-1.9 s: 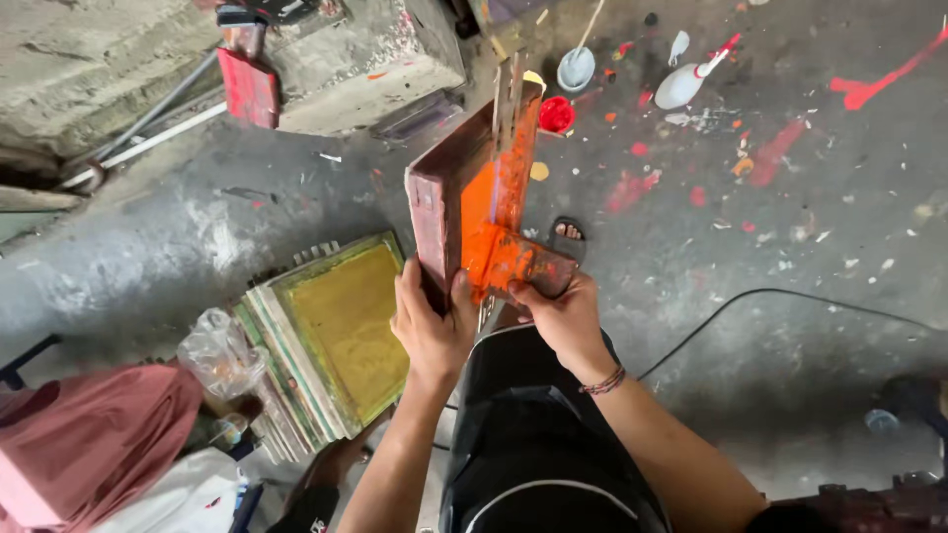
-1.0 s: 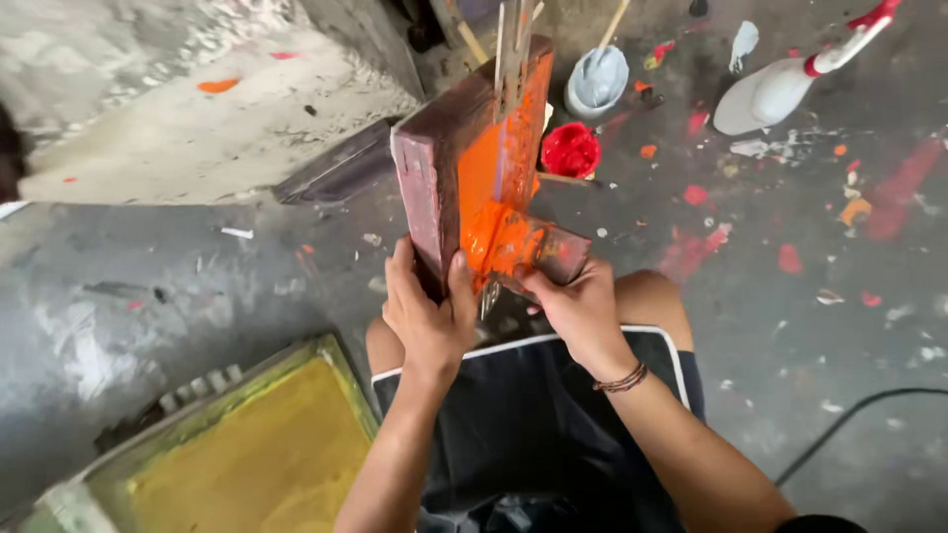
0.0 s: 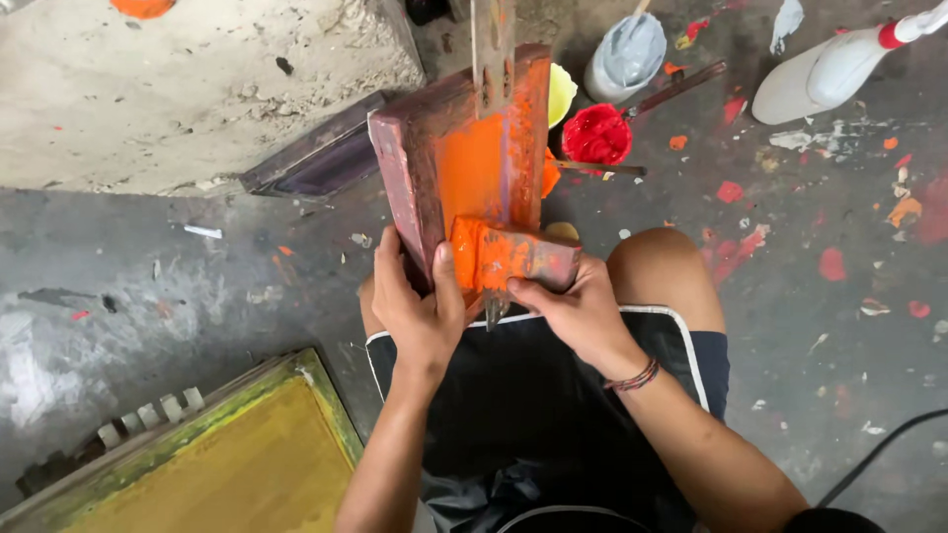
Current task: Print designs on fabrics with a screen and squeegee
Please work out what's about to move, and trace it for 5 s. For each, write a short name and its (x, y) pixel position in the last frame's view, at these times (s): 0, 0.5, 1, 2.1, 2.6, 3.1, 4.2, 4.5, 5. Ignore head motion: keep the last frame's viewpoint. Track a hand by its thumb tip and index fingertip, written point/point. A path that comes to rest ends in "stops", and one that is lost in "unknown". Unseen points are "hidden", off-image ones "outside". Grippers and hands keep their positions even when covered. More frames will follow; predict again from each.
small orange-stained wooden printing screen: (470, 181) (427, 243) (381, 312) (375, 306) (359, 311) (359, 321) (351, 325) stops
wooden squeegee with orange ink: (515, 259) (578, 245) (603, 189) (603, 196) (551, 214) (555, 219) (562, 213) (553, 213) (574, 217)
left hand: (440, 248)/(399, 228) (380, 288)/(361, 271) (330, 363)/(334, 346) (333, 363)/(333, 349) (325, 377)/(324, 362) (324, 383)/(324, 369) (327, 400)/(328, 390) stops
right hand: (504, 274)/(518, 277) (597, 273)/(612, 265) (600, 216)/(613, 183) (588, 216)/(609, 207) (557, 225)/(555, 210) (562, 225)/(564, 214) (557, 232)/(578, 213) (557, 241)/(570, 218) (563, 238)/(599, 224)

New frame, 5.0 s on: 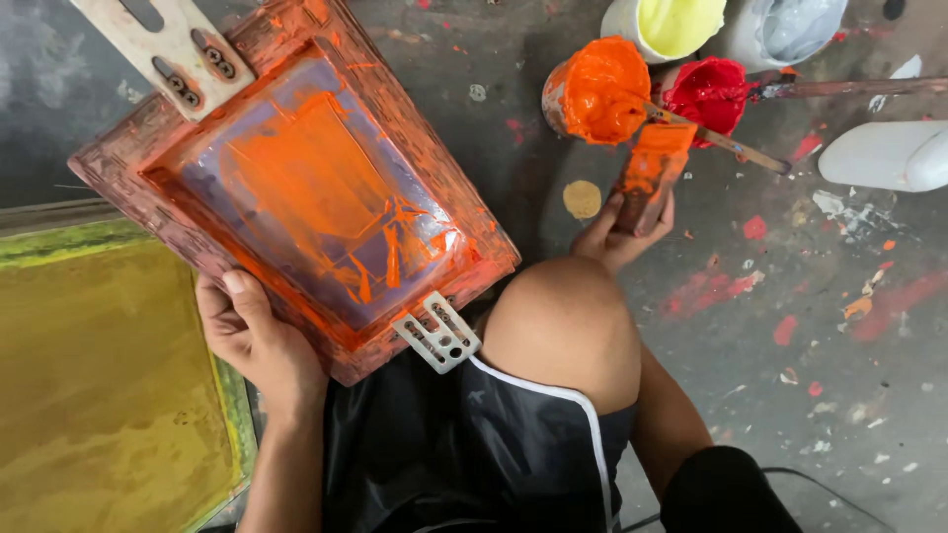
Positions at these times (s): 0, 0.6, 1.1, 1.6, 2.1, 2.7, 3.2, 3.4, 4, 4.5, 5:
small orange-stained wooden printing screen: (304, 190) (295, 187) (360, 163) (356, 172) (365, 177) hidden hidden hidden hidden hidden hidden
wooden squeegee with orange ink: (652, 176) (621, 164) (649, 195) (620, 162) (656, 227) hidden hidden hidden hidden hidden hidden
left hand: (234, 282)/(241, 271) (226, 282)/(232, 273) (272, 239)/(278, 219) (268, 250)/(274, 230) (261, 253)/(273, 232) unknown
right hand: (625, 196)/(678, 198) (603, 181)/(638, 168) (641, 211)/(669, 203) (628, 173)/(612, 184) (661, 232)/(651, 239) unknown

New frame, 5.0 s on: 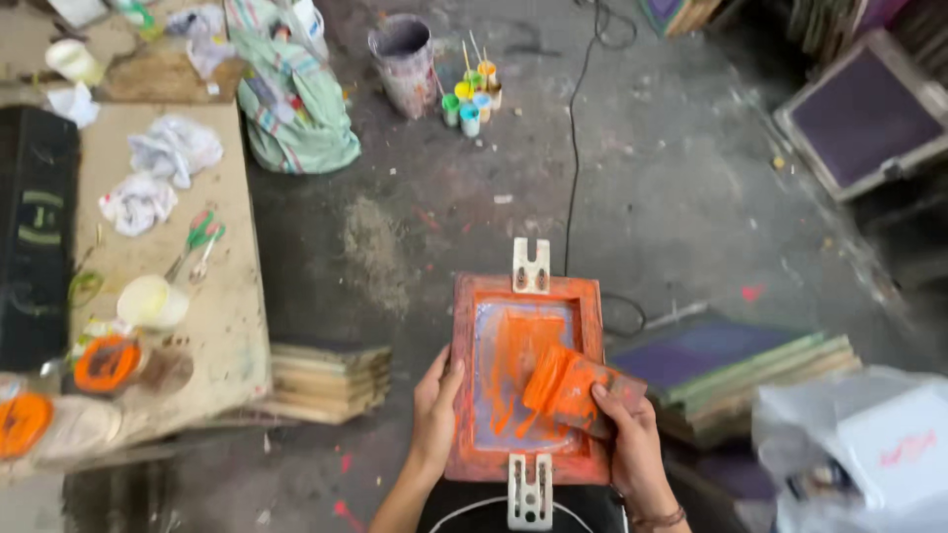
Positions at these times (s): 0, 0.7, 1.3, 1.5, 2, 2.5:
small orange-stained wooden printing screen: (526, 378) (543, 86) outside outside outside outside
wooden squeegee with orange ink: (582, 391) (580, 88) outside outside outside outside
left hand: (461, 358)/(465, 334) (494, 65)/(485, 78) outside outside outside outside
right hand: (599, 383)/(592, 381) (588, 77)/(579, 84) outside outside outside outside

